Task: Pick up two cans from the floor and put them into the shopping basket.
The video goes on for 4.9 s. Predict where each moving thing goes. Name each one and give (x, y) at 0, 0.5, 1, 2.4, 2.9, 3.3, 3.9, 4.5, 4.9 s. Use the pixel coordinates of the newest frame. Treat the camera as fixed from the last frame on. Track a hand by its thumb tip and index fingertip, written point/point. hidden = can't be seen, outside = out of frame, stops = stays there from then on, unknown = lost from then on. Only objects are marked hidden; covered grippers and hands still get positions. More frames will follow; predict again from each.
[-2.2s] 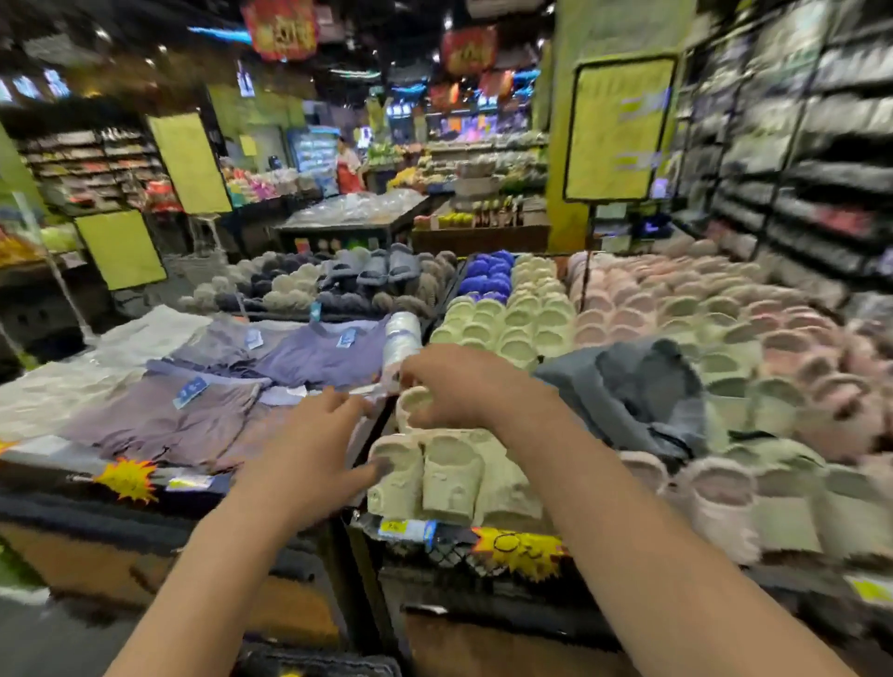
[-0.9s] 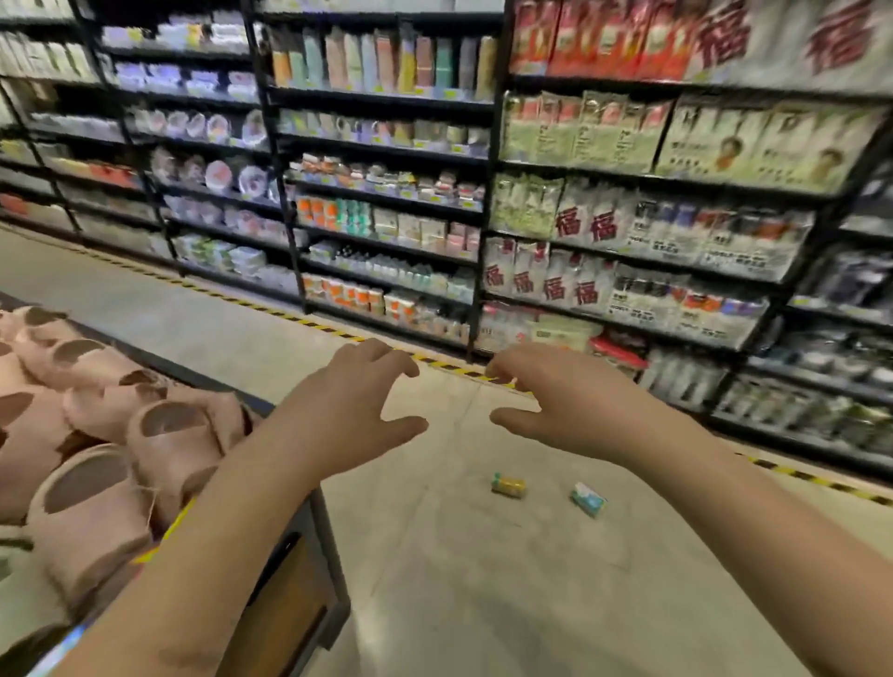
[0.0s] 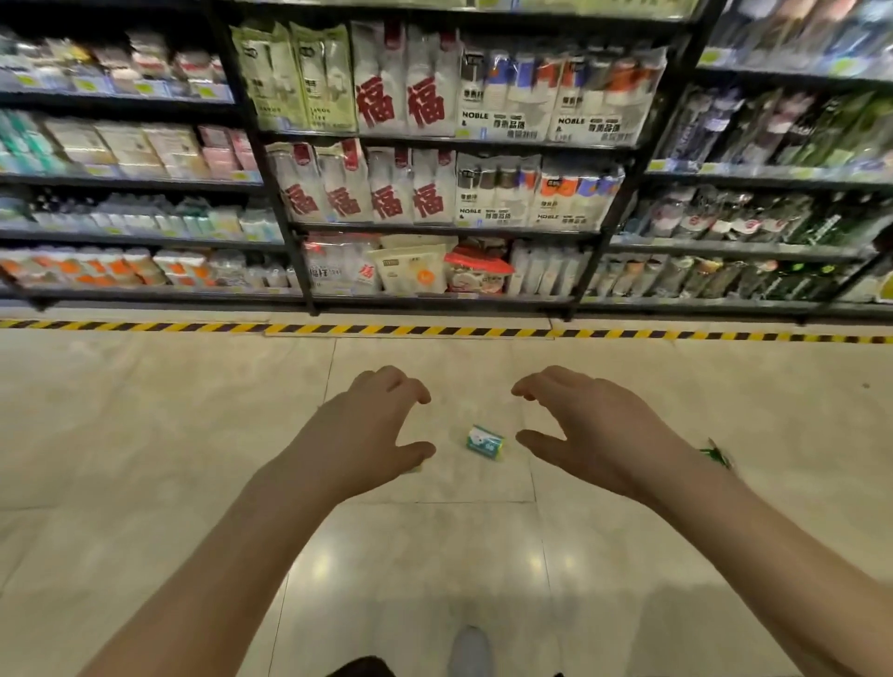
orange can with yellow lid: (403, 465) (403, 465) (403, 465) (394, 463) (408, 415) (411, 318) (413, 57) (329, 10) (270, 115)
teal can with yellow lid: (486, 442) (486, 442) (486, 442) (465, 419) (462, 400) (480, 318) (503, 98) (441, 14) (402, 54)
left hand: (439, 440)/(435, 388) (415, 357)/(413, 329) (427, 409)/(423, 393) (411, 470)/(413, 447) (418, 425)/(409, 405) (426, 332)/(413, 305) (440, 51)/(413, 4) outside (308, 76)/(202, 3)
right hand: (515, 433)/(510, 386) (491, 359)/(490, 334) (492, 395)/(491, 377) (458, 431)/(469, 410) (453, 413)/(464, 389) (467, 335)/(483, 304) (479, 112)/(510, 54) (419, 17)/outside (390, 80)/outside

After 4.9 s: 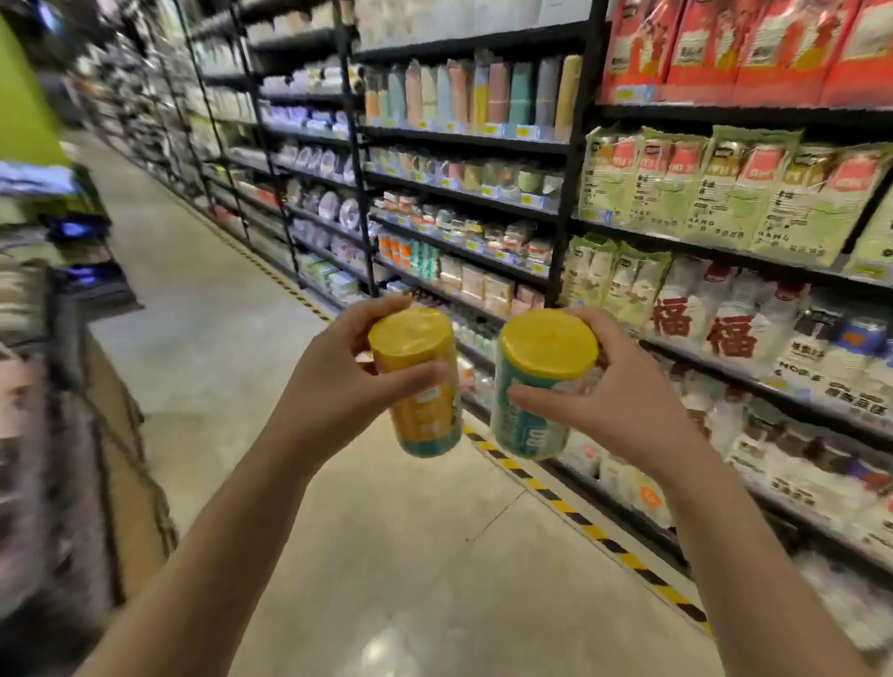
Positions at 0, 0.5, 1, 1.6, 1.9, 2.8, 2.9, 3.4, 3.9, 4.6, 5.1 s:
orange can with yellow lid: (419, 381) outside hidden hidden hidden hidden hidden hidden hidden hidden hidden
teal can with yellow lid: (540, 382) outside hidden hidden hidden hidden hidden hidden hidden hidden hidden
left hand: (444, 375)/(418, 304) outside unknown
right hand: (515, 400)/(545, 316) outside unknown

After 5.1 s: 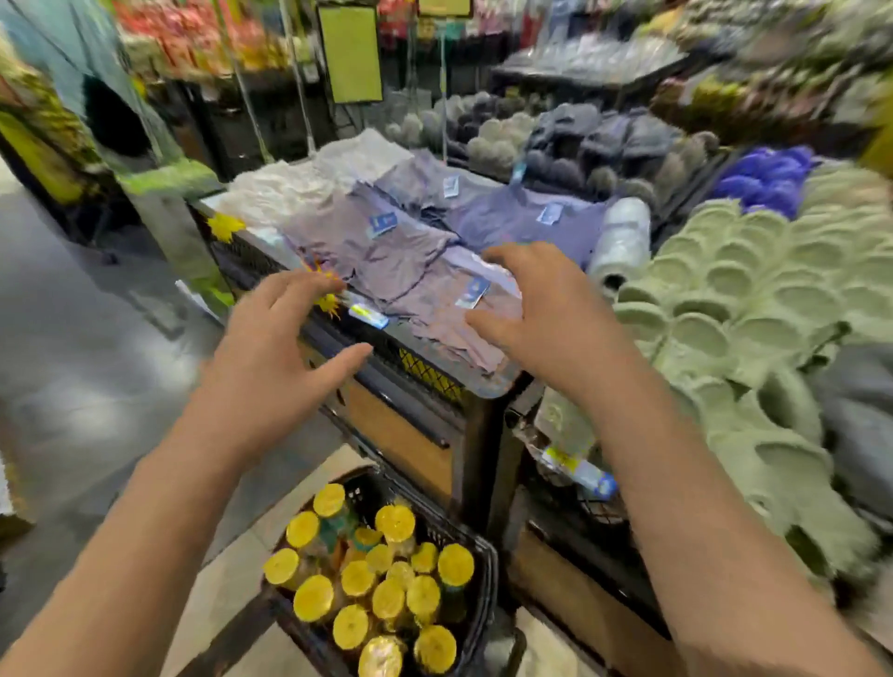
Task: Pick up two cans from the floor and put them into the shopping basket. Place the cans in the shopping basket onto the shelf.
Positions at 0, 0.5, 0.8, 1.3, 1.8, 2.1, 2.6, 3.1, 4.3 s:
left hand: (369, 346)/(345, 285) (255, 363)/(290, 274) (193, 463)/(235, 375) (170, 461)/(213, 409) (256, 481)/(276, 460) (278, 498)/(292, 482) (317, 498)/(321, 490) (323, 501)/(314, 503) (326, 482)/(317, 492)
right hand: (471, 313)/(485, 260) (370, 360)/(424, 285) (313, 572)/(377, 484) (279, 555)/(338, 514) (392, 600)/(434, 584) (428, 621)/(461, 606) (457, 628)/(486, 618) (464, 632)/(484, 634) (483, 637)/(488, 660)

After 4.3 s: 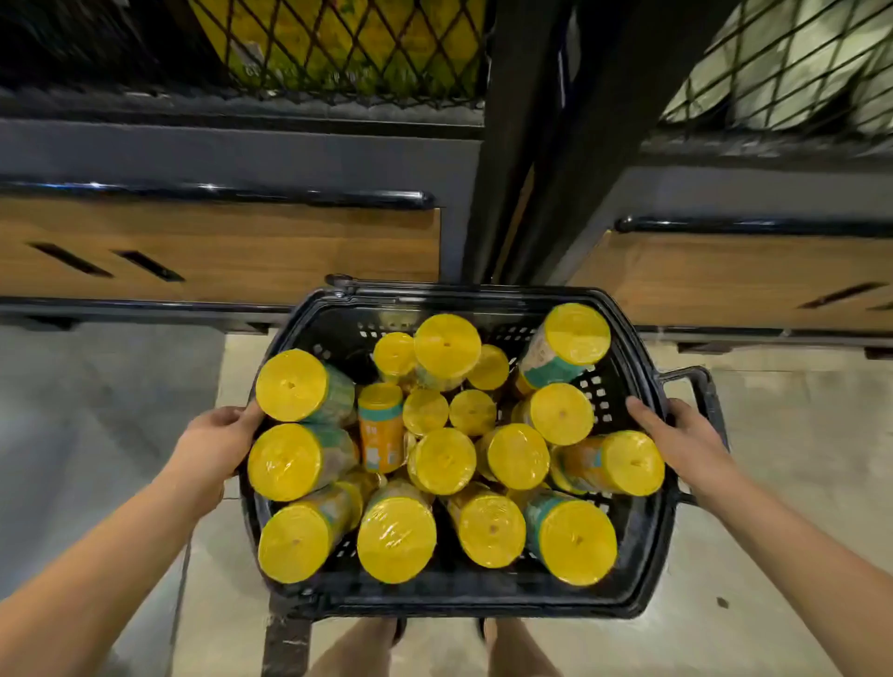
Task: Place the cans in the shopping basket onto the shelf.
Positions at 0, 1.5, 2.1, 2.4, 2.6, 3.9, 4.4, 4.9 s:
left hand: (271, 399)/(270, 422) outside outside outside outside outside outside outside

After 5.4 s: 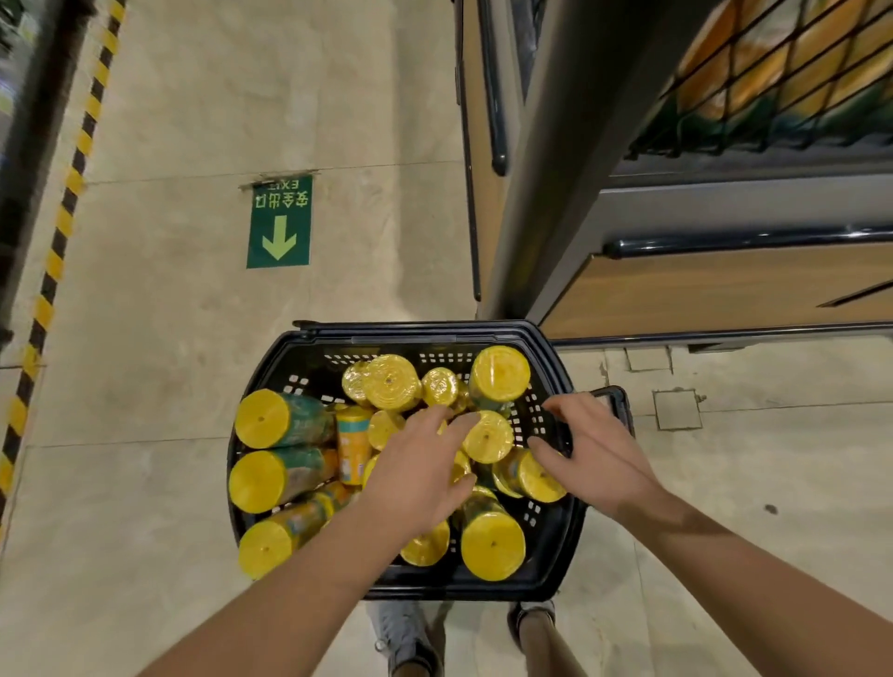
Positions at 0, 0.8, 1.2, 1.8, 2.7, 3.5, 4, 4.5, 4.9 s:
orange can with yellow lid: (534, 475) (532, 472) (634, 433) hidden hidden hidden hidden hidden hidden
orange can with yellow lid: (487, 436) (472, 428) (504, 359) hidden hidden hidden hidden outside outside
left hand: (479, 472)/(477, 407) (495, 458)/(496, 386) (548, 406)/(548, 240) unknown
right hand: (533, 436)/(546, 402) (536, 493)/(532, 432) (622, 476)/(627, 371) unknown

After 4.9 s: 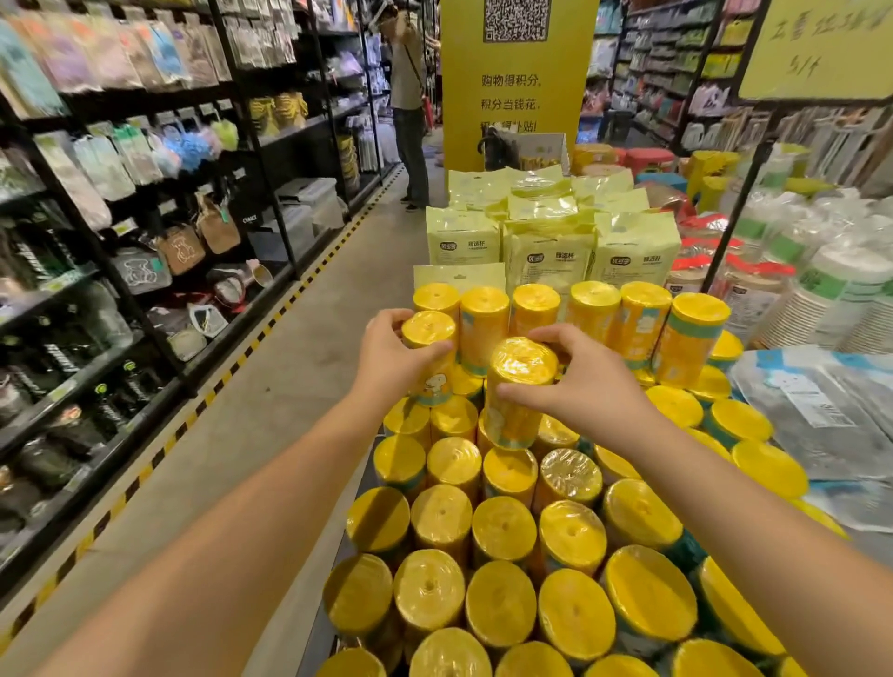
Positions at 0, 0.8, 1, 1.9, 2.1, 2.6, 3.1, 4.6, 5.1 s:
orange can with yellow lid: (518, 392) (479, 359) (479, 360) (485, 372) (485, 372) (485, 372) hidden hidden hidden
left hand: (454, 345)/(412, 313) (444, 359)/(412, 331) (446, 361)/(410, 334) outside/(325, 574) outside unknown
right hand: (497, 389)/(527, 330) (459, 352)/(495, 311) (457, 358)/(494, 309) outside/(414, 599) outside unknown

